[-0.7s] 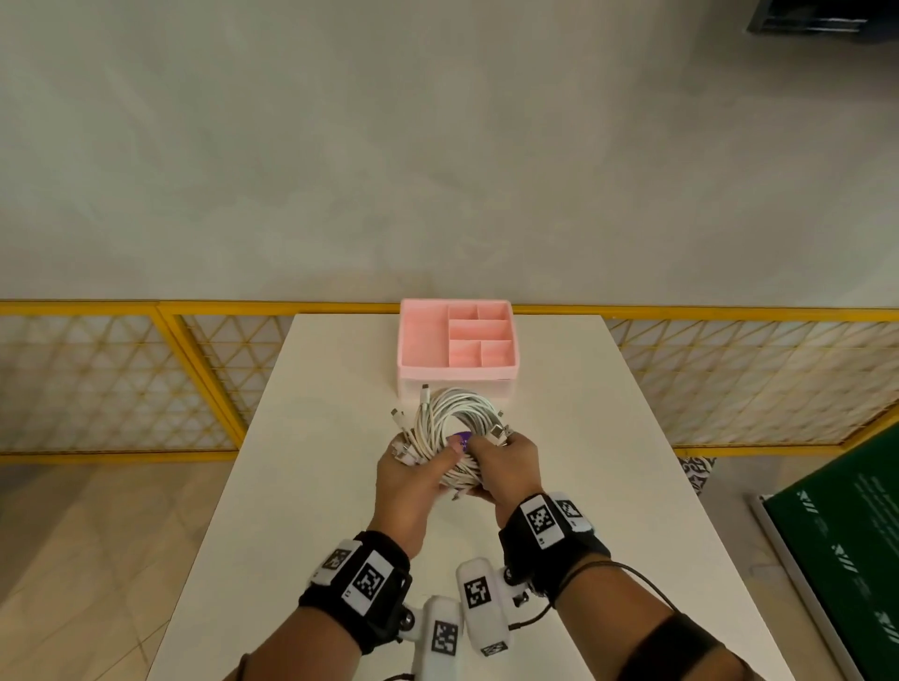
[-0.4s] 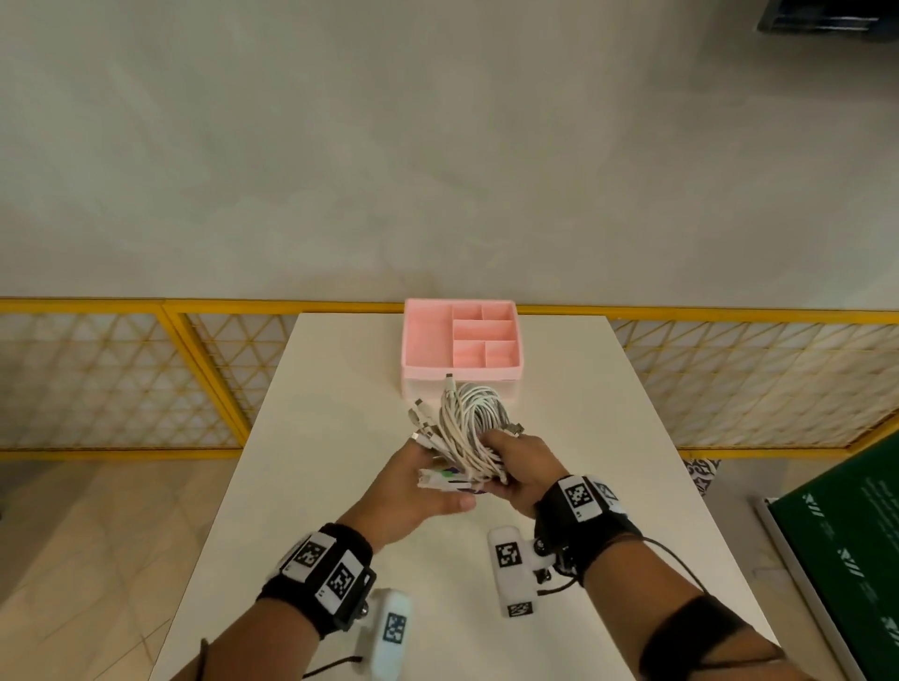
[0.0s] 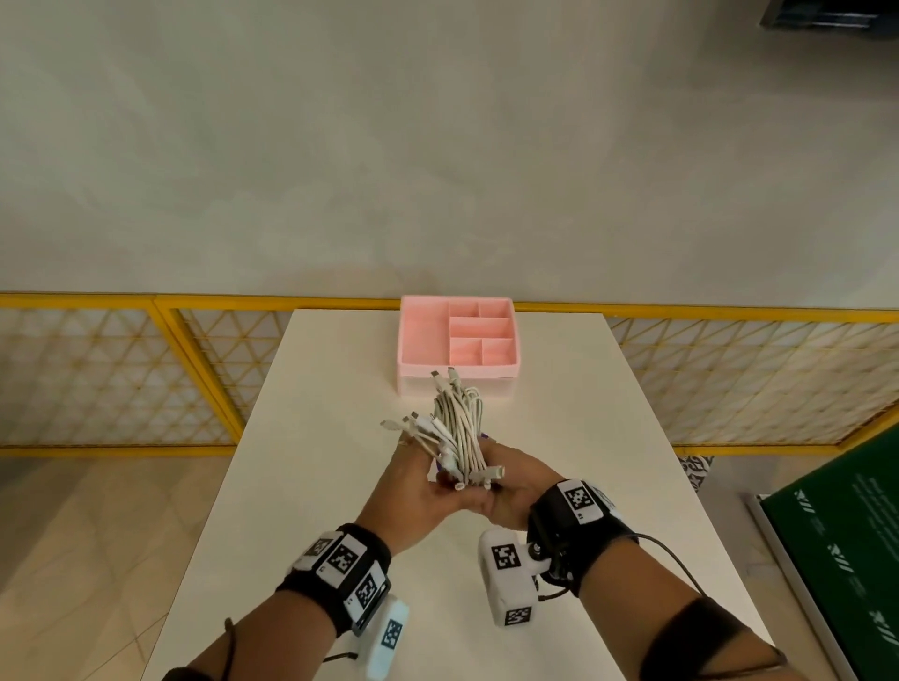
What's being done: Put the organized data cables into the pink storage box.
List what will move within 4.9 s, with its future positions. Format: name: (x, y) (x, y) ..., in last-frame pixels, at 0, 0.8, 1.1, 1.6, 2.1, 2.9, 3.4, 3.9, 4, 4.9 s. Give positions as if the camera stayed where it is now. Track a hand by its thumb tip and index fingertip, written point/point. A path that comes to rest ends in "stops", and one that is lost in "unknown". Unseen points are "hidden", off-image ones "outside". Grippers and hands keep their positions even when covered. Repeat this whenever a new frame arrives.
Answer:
coiled bundle of white data cables: (454, 428) (430, 411) (395, 412) (463, 506) (453, 476) (405, 500) (420, 497) (411, 480) (408, 482) (401, 489)
left hand: (488, 491)/(468, 437) (448, 430)/(456, 425) (395, 414)/(405, 414) (468, 499)/(475, 497) (450, 464)/(441, 446) (404, 469)/(416, 438) (419, 469)/(427, 447) (396, 464)/(399, 439) (393, 467)/(396, 441) (388, 475)/(392, 446)
right hand: (453, 448)/(439, 451) (442, 421)/(411, 451) (447, 443)/(455, 432) (465, 490)/(435, 455) (464, 462)/(466, 447) (421, 491)/(417, 476) (423, 491)/(421, 482) (462, 398)/(458, 403) (463, 393)/(459, 395) (457, 402)/(452, 408)

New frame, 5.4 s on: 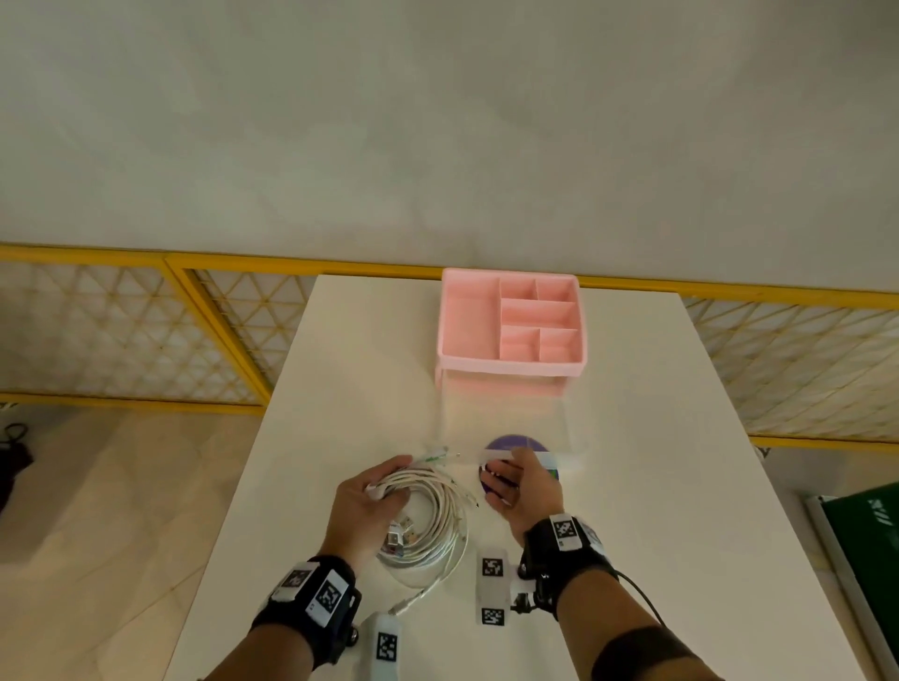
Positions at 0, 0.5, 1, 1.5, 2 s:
coiled bundle of white data cables: (420, 518) (512, 425) (514, 412) (515, 412) (501, 408)
left hand: (406, 494)/(411, 463) (499, 403)/(501, 374) (500, 393)/(500, 384) (498, 380)/(477, 382) (430, 465)/(440, 462)
right hand: (511, 452)/(497, 460) (511, 461)/(498, 458) (513, 461)/(500, 465) (513, 457)/(517, 478) (509, 434)/(501, 409)

